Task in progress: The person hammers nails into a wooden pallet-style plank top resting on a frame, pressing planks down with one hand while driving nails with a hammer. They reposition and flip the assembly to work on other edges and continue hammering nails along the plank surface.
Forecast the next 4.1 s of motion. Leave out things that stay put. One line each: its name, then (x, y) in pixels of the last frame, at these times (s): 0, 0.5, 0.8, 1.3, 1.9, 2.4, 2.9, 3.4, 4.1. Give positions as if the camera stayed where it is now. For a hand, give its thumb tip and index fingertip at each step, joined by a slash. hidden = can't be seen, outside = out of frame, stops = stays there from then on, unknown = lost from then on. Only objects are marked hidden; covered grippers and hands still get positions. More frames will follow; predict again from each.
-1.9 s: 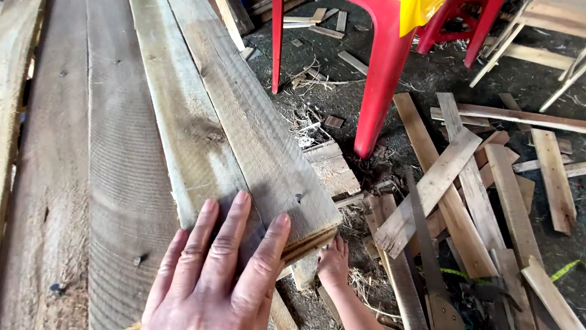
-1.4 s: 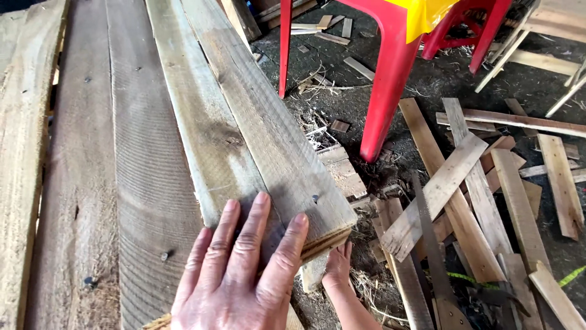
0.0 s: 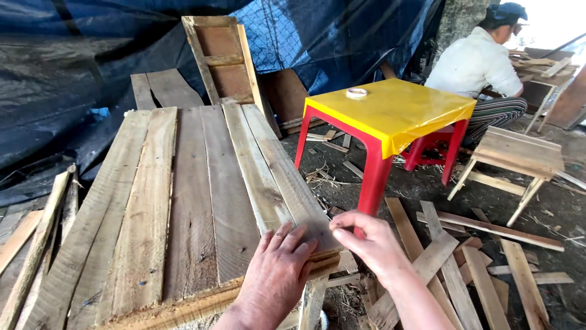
small metal nail: (328, 226) (315, 232) (318, 230) (324, 230) (323, 228) (323, 233) stops
left hand: (309, 263)/(314, 242) (299, 244)/(308, 236) (302, 237)/(312, 233) (314, 236)/(322, 234) (311, 235)/(321, 229) (317, 242)/(320, 237) (325, 241)/(322, 240) stops
right hand: (333, 234)/(331, 229) (323, 241)/(321, 237) (323, 241)/(320, 233) (321, 242)/(318, 233) (329, 236)/(326, 231) (320, 245)/(318, 241) (329, 249)/(318, 241) (342, 255)/(333, 231) (334, 269)/(317, 243)

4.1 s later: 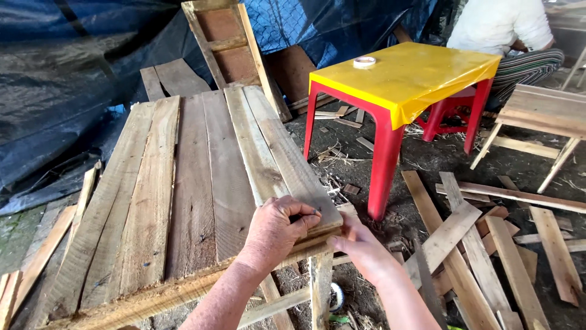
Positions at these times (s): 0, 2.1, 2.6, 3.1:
right hand: (330, 243)/(317, 219) (356, 226)/(349, 215) (343, 258)/(331, 240) unknown

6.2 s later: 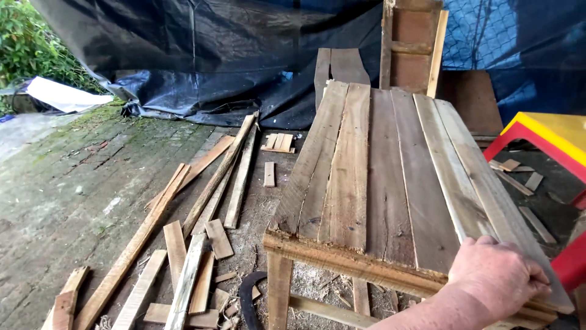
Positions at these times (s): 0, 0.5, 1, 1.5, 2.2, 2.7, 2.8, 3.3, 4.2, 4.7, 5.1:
left hand: (550, 290)/(544, 290) (562, 292)/(544, 285) (540, 286)/(528, 291) (555, 306)/(549, 299) (540, 301)/(534, 298) (541, 299)/(531, 297) (541, 299)/(531, 296) (541, 301)/(529, 298) (541, 298)/(524, 294) (525, 288)/(523, 288) (539, 295)/(531, 290)

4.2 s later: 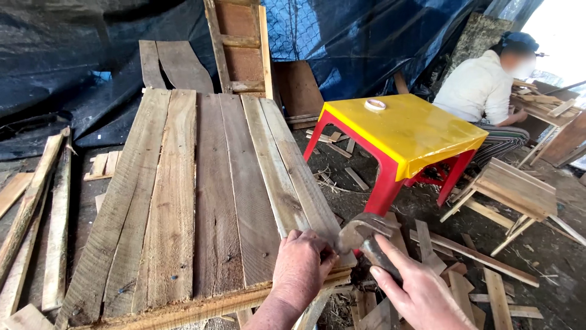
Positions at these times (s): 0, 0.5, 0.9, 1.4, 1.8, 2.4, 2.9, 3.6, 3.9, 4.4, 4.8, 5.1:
claw hammer: (375, 251) (382, 247) (385, 247) (378, 250) (407, 237) (376, 257) (393, 248) (384, 255) (379, 251) (387, 240) (397, 237) (370, 251)
left hand: (338, 258)/(329, 259) (328, 255)/(328, 255) (336, 256)/(333, 253) (335, 255)/(330, 258) (317, 253)/(324, 242) (317, 254)/(321, 240) (323, 255)/(329, 246) (333, 256)/(335, 252) (331, 258)/(333, 255) (331, 257)/(332, 254) (325, 257)/(328, 254) (323, 264)/(324, 249)
right hand: (379, 267)/(380, 229) (384, 266)/(385, 233) (387, 265)/(389, 235) (379, 269)/(380, 238) (402, 264)/(407, 222) (384, 279)/(390, 241) (394, 267)/(399, 232) (385, 271)/(386, 238) (383, 270)/(383, 237) (391, 265)/(392, 223) (399, 262)/(401, 223) (374, 271)/(375, 234)

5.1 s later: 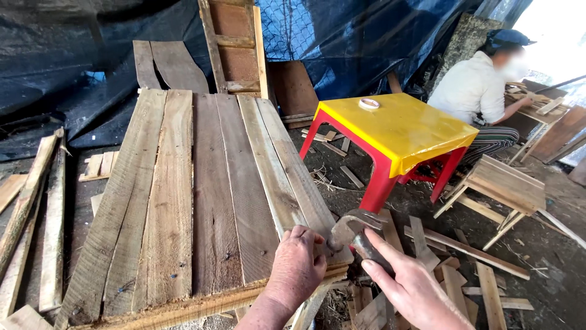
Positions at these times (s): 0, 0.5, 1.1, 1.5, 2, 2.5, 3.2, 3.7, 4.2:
claw hammer: (364, 246) (367, 251) (361, 252) (363, 257) (359, 255) (362, 254) (416, 233) (395, 239) (352, 258)
left hand: (320, 260)/(320, 245) (320, 260)/(319, 255) (320, 265)/(312, 259) stops
right hand: (368, 265)/(369, 230) (372, 268)/(370, 234) (363, 270)/(365, 235) (373, 273)/(378, 234) (364, 272)/(369, 236) (363, 275)/(365, 238) (412, 253)/(429, 211) (388, 263)/(393, 232) (352, 281)/(352, 247)

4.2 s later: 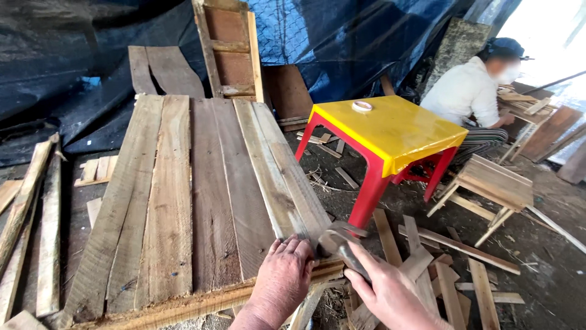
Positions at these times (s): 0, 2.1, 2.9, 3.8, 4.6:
wooden plank table: (208, 199) (208, 199) (210, 188) (203, 186) (198, 185)
left hand: (312, 265)/(308, 258) (302, 278)/(317, 250) (98, 221)/(101, 238) (95, 237)/(82, 232) (70, 251)/(70, 235)
right hand: (349, 275)/(348, 242) (417, 267)/(409, 272) (330, 208)/(326, 216) (328, 208)/(340, 217) (316, 223)/(317, 219)

